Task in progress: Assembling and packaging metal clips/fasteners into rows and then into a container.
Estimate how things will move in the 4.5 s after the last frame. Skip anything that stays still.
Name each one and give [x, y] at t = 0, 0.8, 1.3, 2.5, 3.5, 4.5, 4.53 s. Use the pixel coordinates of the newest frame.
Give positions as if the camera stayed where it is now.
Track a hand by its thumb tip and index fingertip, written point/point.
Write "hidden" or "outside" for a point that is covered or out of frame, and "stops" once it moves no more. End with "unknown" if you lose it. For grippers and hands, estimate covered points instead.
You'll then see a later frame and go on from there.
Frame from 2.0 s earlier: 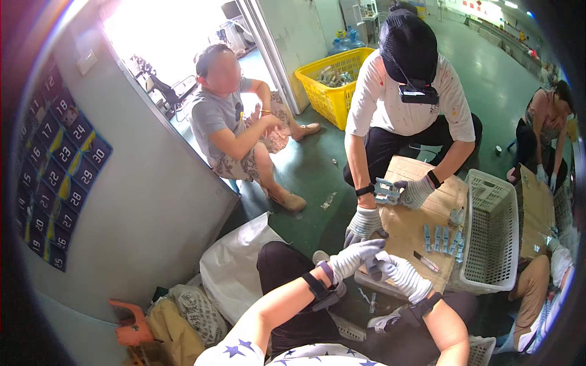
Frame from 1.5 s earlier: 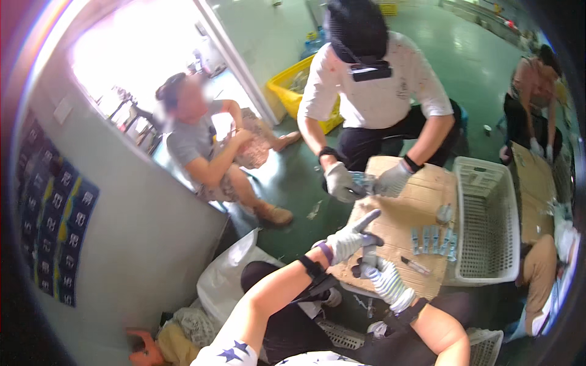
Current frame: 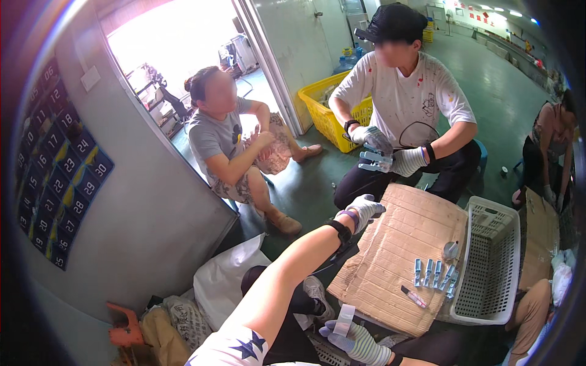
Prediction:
white tape roll: [344, 319] [344, 318] [342, 319] [351, 305] [338, 323] stops
taped row of metal clips: [437, 275] [437, 275] [437, 275] [437, 275] [437, 275] [451, 259] [447, 258]
left hand: [387, 210]/[377, 199] [384, 208]/[370, 194] [379, 208]/[361, 195] [363, 259]/[361, 231] [350, 319]/[356, 315] stops
right hand: [332, 337]/[330, 329] [333, 339]/[330, 325] [332, 338]/[328, 323] [339, 319]/[339, 309] [328, 329]/[326, 322] [466, 270]/[470, 265] [465, 268]/[467, 263]

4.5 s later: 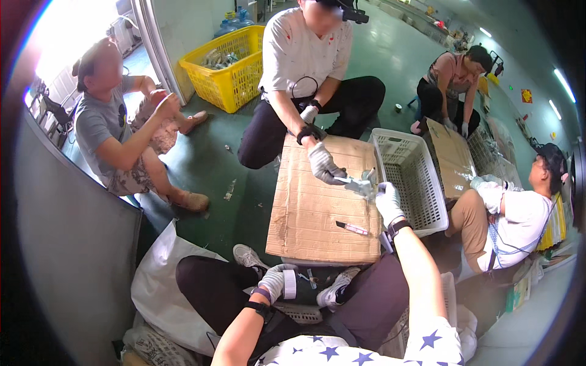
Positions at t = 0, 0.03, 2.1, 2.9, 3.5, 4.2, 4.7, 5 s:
taped row of metal clips: [360, 187] [356, 186] [308, 191] [272, 176] stops
right hand: [379, 192]/[380, 187] [377, 191]/[377, 186] [319, 205]/[318, 208] [283, 188]/[285, 188] [288, 188]/[289, 190] [288, 195]/[288, 201] [288, 208]/[301, 206] [308, 210]/[317, 199]

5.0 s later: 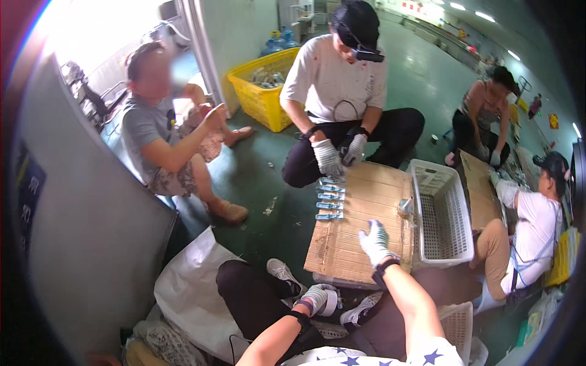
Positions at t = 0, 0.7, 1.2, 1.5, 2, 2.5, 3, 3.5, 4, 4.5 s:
utility knife: [389, 254] [377, 258] stops
right hand: [363, 232]/[372, 223] [380, 259]/[385, 256] [383, 260]/[386, 258] [383, 263]/[387, 260] stops

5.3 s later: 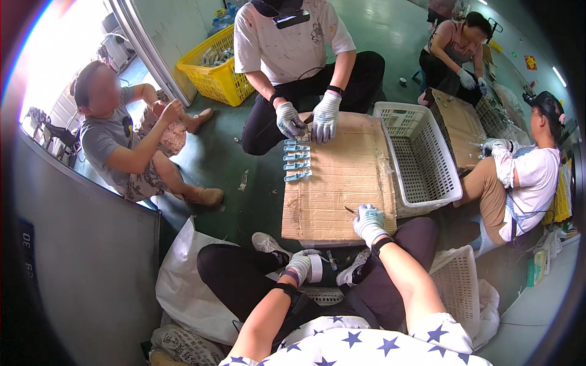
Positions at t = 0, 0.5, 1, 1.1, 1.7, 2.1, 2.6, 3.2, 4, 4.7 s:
left hand: [317, 256]/[320, 253] [316, 257]/[318, 253] [319, 258]/[322, 257] [315, 258]/[320, 257] [309, 254]/[314, 251] [311, 255]/[312, 254] [311, 259]/[312, 261] [307, 255]/[305, 255] [317, 257]/[320, 254] [316, 256]/[317, 252]

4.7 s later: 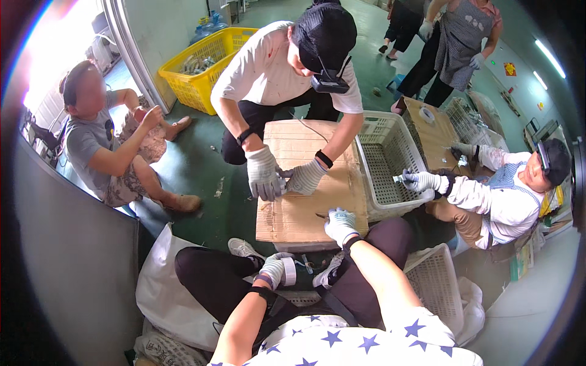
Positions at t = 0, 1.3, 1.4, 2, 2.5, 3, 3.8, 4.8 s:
right hand: [330, 222]/[334, 215] [331, 222]/[335, 216] [330, 222]/[334, 216] [331, 221]/[335, 215] [401, 151]/[404, 143] [325, 222]/[328, 218] [326, 223]/[328, 219] [319, 221]/[321, 218]

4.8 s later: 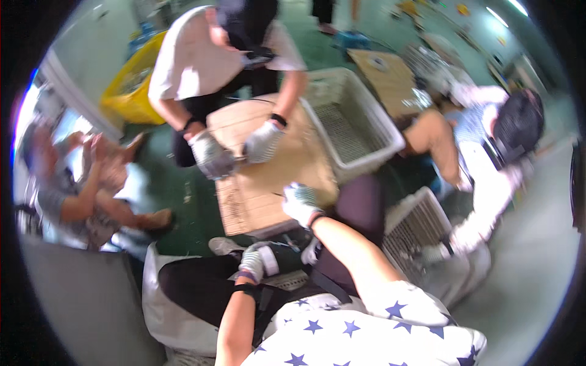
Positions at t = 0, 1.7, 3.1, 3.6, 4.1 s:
white tape roll: [267, 261] [280, 253] [278, 258] stops
utility knife: [283, 196] [296, 195] [293, 200] [305, 203] [319, 192]
left hand: [262, 245]/[271, 244] [281, 243]/[280, 239] [277, 246]/[280, 241] stops
right hand: [289, 200]/[290, 196] [300, 201]/[302, 196] [298, 205]/[302, 198] [309, 207]/[308, 201] [326, 195]/[326, 191]

